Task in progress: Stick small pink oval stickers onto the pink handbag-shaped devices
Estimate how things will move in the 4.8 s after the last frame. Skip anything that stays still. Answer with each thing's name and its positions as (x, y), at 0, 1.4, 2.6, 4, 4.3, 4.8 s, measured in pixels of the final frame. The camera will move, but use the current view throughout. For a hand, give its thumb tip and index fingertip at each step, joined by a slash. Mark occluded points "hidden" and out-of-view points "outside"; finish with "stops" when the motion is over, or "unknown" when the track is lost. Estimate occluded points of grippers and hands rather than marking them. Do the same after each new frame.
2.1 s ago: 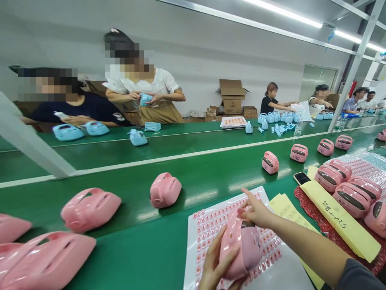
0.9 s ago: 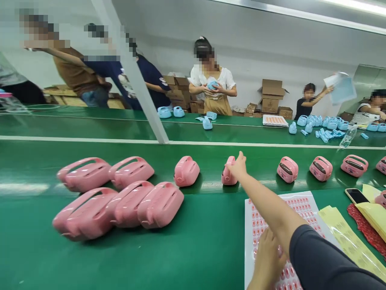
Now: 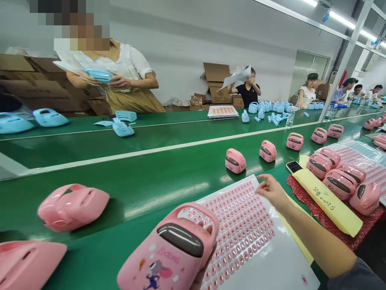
pink handbag-shaped device: (169, 256) (228, 229) (210, 244) (164, 273) (167, 270) (169, 269)
left hand: (135, 280)/(163, 240) (215, 222)/(211, 216) (190, 243)/(199, 228) (137, 288)/(168, 244) (143, 285)/(173, 243) (150, 280)/(182, 239)
right hand: (253, 193)/(255, 179) (243, 214)/(243, 197) (231, 208)/(230, 194) (183, 247)/(197, 208) (185, 246)/(195, 207) (190, 243)/(181, 222)

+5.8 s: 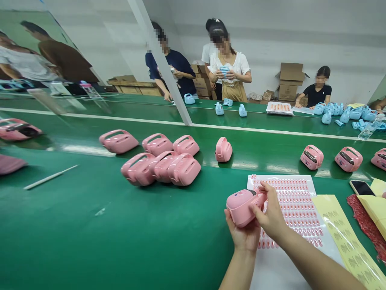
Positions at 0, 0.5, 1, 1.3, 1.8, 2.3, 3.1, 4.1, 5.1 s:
pink handbag-shaped device: (244, 207) (243, 208) (244, 208) (244, 208) (245, 209) (246, 207) (242, 208) (252, 210) (268, 220)
left hand: (229, 209)/(244, 193) (228, 210)/(236, 197) (228, 210)/(239, 194) (228, 210)/(238, 196) (230, 210)/(239, 198) (229, 208)/(241, 198) (231, 209)/(243, 196) (240, 207)/(252, 197) (257, 211)/(268, 207)
right hand: (254, 204)/(260, 184) (256, 210)/(260, 180) (257, 212)/(261, 178) (257, 212)/(261, 179) (259, 212)/(262, 180) (259, 204)/(263, 176) (259, 213)/(253, 196) (268, 220)/(252, 208) (282, 228)/(263, 198)

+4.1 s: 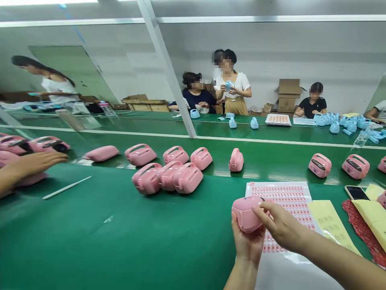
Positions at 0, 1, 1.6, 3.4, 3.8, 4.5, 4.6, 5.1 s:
pink handbag-shaped device: (249, 213) (263, 223) (265, 220) (268, 212) (266, 222) stops
left hand: (238, 212)/(249, 202) (254, 215)/(264, 211) (253, 216)/(263, 210) unknown
right hand: (262, 221)/(247, 209) (276, 230)/(258, 200) (277, 222)/(269, 193) (285, 211)/(285, 208) (287, 223)/(282, 224) (277, 222)/(270, 208) stops

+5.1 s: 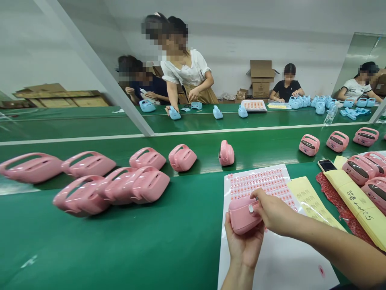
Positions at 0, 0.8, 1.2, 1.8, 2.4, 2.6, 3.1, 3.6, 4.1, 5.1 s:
pink handbag-shaped device: (245, 214) (246, 216) (242, 214) (235, 215) (225, 216) (224, 217) (220, 218) (238, 218) (244, 218) (257, 230)
left hand: (234, 212)/(245, 201) (234, 213)/(247, 198) (226, 213)/(238, 199) (219, 214)/(228, 199) (217, 222)/(219, 201) (217, 225)/(215, 203) (214, 222)/(207, 208) (242, 228)/(219, 210) (252, 232)/(221, 208) (258, 253)/(240, 217)
right hand: (256, 209)/(248, 201) (252, 211)/(251, 190) (254, 206)/(248, 188) (252, 209)/(248, 212) (246, 220)/(253, 215) (248, 221)/(254, 216) (252, 174)/(249, 174) (233, 179)/(227, 171) (236, 186)/(238, 171) (259, 221)/(245, 194)

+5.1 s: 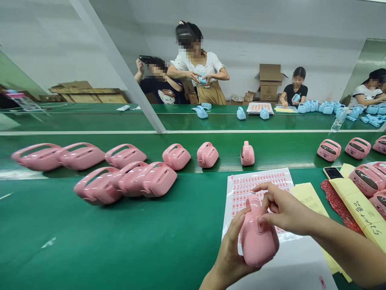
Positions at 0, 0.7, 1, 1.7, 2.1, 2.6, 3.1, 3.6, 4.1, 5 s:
pink handbag-shaped device: (258, 234) (254, 237) (253, 225) (262, 221) (282, 155) (295, 151) stops
pink handbag-shaped device: (247, 154) (247, 154) (247, 154) (247, 154) (247, 154) (247, 154) (247, 154) (247, 154) (253, 167) (269, 203)
left hand: (258, 257)/(243, 218) (263, 263)/(248, 222) (248, 235)/(239, 199) (252, 234)/(251, 198) (266, 211)/(266, 203) (266, 215)/(269, 212) (267, 216)/(268, 212) (258, 162)/(253, 155) unknown
right hand: (261, 225)/(249, 196) (265, 206)/(259, 184) (274, 188)/(276, 189) (263, 196)/(266, 183) (292, 149)/(295, 132) (292, 145)/(301, 137) (310, 189)/(309, 191) (311, 194)/(310, 198) (316, 190)/(313, 192) (276, 189)/(282, 171)

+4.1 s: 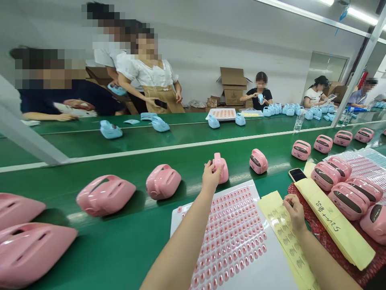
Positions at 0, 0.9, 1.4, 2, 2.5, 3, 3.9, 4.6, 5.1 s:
pink handbag-shaped device: (217, 192) (225, 250) (212, 242) (211, 242) (212, 241) (205, 248) outside (183, 269) (190, 265)
right hand: (286, 200)/(284, 203) (237, 217)/(247, 189) (239, 223)/(243, 222) (219, 238)/(220, 241) (218, 237)/(220, 240) (221, 248)/(214, 249) (188, 212)/(174, 201) (185, 277)/(197, 220) (206, 263)/(204, 209)

